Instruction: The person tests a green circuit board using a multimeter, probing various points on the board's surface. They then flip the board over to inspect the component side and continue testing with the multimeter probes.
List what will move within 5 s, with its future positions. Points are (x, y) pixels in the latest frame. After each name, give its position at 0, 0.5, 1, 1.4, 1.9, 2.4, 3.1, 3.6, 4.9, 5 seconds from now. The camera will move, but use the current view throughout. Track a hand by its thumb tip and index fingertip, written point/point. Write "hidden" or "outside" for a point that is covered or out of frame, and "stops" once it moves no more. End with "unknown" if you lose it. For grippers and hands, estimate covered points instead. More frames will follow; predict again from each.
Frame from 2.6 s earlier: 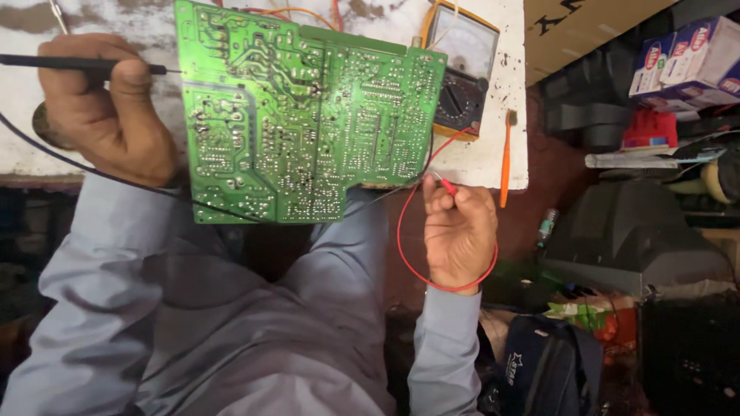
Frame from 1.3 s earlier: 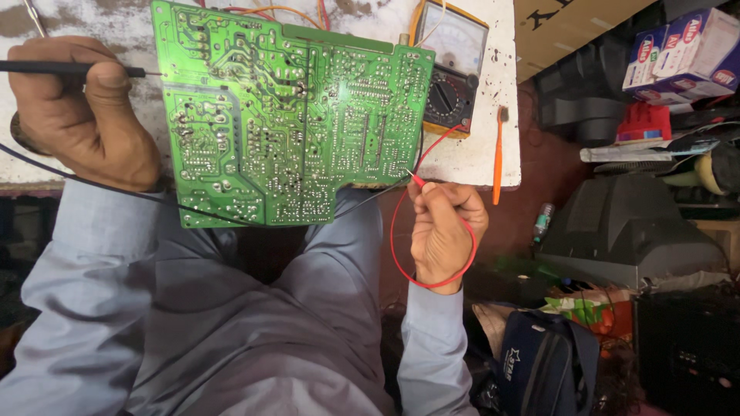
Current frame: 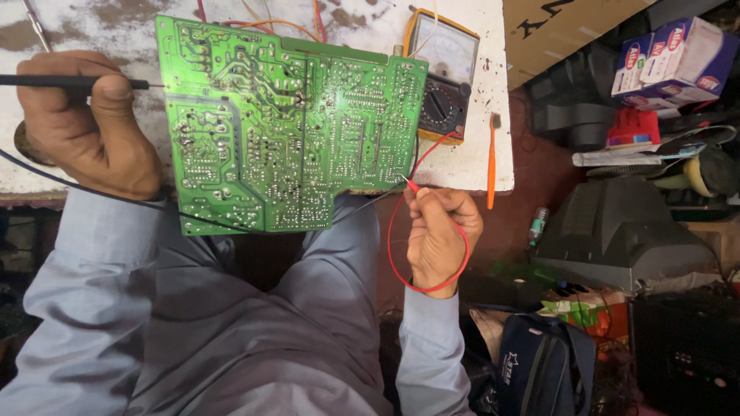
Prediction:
right hand: (425, 192)/(436, 204) (427, 189)/(438, 203) (427, 189)/(438, 200) (426, 191)/(437, 203) (426, 193)/(439, 204) (425, 194)/(437, 205) (424, 193)/(435, 203) (423, 194)/(433, 203) (419, 192)/(422, 202) (418, 192)/(421, 201)

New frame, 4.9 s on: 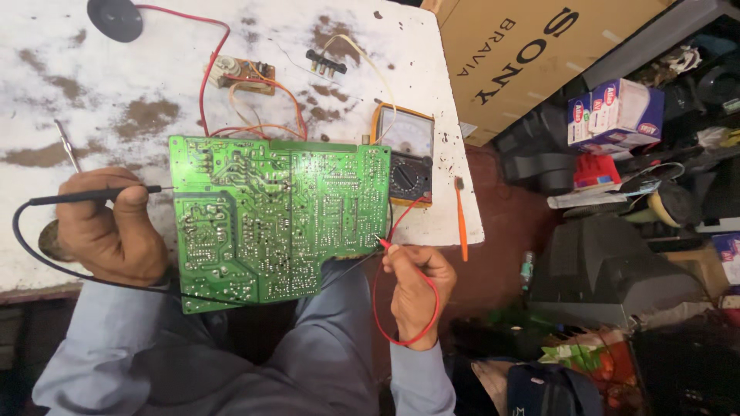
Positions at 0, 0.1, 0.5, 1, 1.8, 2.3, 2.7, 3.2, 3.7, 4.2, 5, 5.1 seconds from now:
red multimeter probe: (387, 246) (387, 246) (388, 244) (390, 239) (387, 245) (392, 250) (389, 250) (386, 251) (385, 251) (426, 166) (401, 258) (394, 261)
left hand: (134, 182)/(128, 189) (134, 180)/(129, 188) (142, 182)/(139, 185) (148, 179)/(141, 179) (129, 182)/(124, 190) (139, 180)/(132, 187) (138, 183)/(132, 189) (133, 186)/(126, 191) (131, 184)/(124, 189) (127, 181)/(118, 186) (133, 186)/(123, 192) (132, 187)/(121, 192)
right hand: (399, 248)/(402, 257) (398, 248)/(401, 256) (402, 252)/(401, 257) (402, 241)/(409, 253) (396, 249)/(400, 258) (400, 253)/(408, 261) (399, 253)/(406, 258) (397, 255)/(402, 261) (394, 254)/(400, 260) (415, 175)/(419, 170) (415, 264)/(422, 264) (404, 268)/(412, 270)

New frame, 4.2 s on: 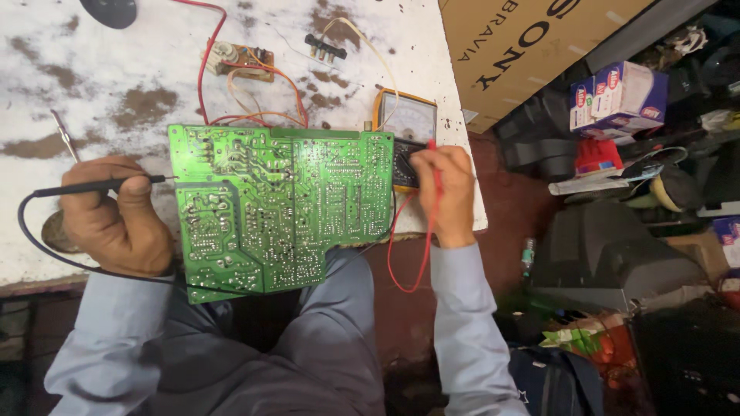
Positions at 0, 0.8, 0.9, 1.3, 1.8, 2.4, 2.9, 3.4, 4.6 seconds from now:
red multimeter probe: (434, 154) (410, 246) (403, 249) (401, 241) (396, 239) (393, 239) (393, 242) (393, 241) (398, 244)
right hand: (423, 163)/(427, 157) (424, 252)/(432, 251) (413, 255)/(422, 258) (410, 244)/(415, 250) (408, 241)/(411, 249) (403, 243)/(405, 252) (402, 245)/(405, 250) (402, 245)/(404, 251) (408, 247)/(412, 252)

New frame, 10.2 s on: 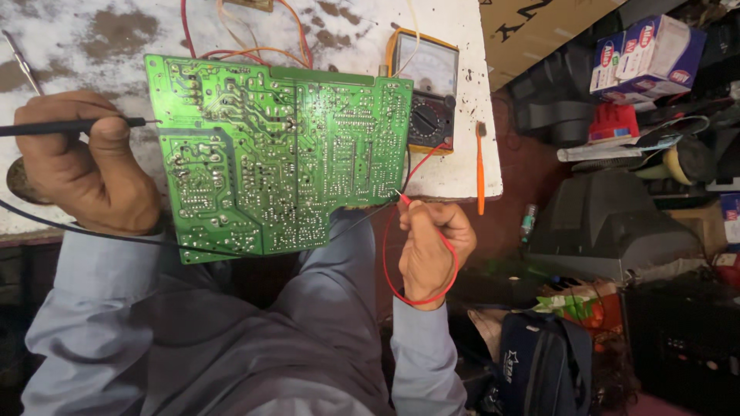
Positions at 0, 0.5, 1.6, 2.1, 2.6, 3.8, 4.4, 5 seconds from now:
black multimeter probe: (67, 126) (63, 126) (59, 130) (57, 125) (50, 131) (34, 121) (36, 124) (45, 122)
red multimeter probe: (407, 201) (405, 201) (405, 204) (463, 177) (474, 131) (399, 126) (393, 124) (393, 125)
left hand: (115, 124)/(103, 125) (114, 120)/(100, 126) (109, 121)/(98, 126) (103, 111)/(98, 121) (93, 118)/(89, 128) (90, 108)/(88, 123) (88, 108)/(84, 124) (95, 109)/(93, 123)
right hand: (418, 204)/(426, 215) (418, 204)/(423, 214) (415, 206)/(421, 216) (466, 189)/(475, 186) (477, 138)/(478, 132) (405, 141)/(407, 134) (400, 136)/(402, 126) (397, 138)/(403, 128)

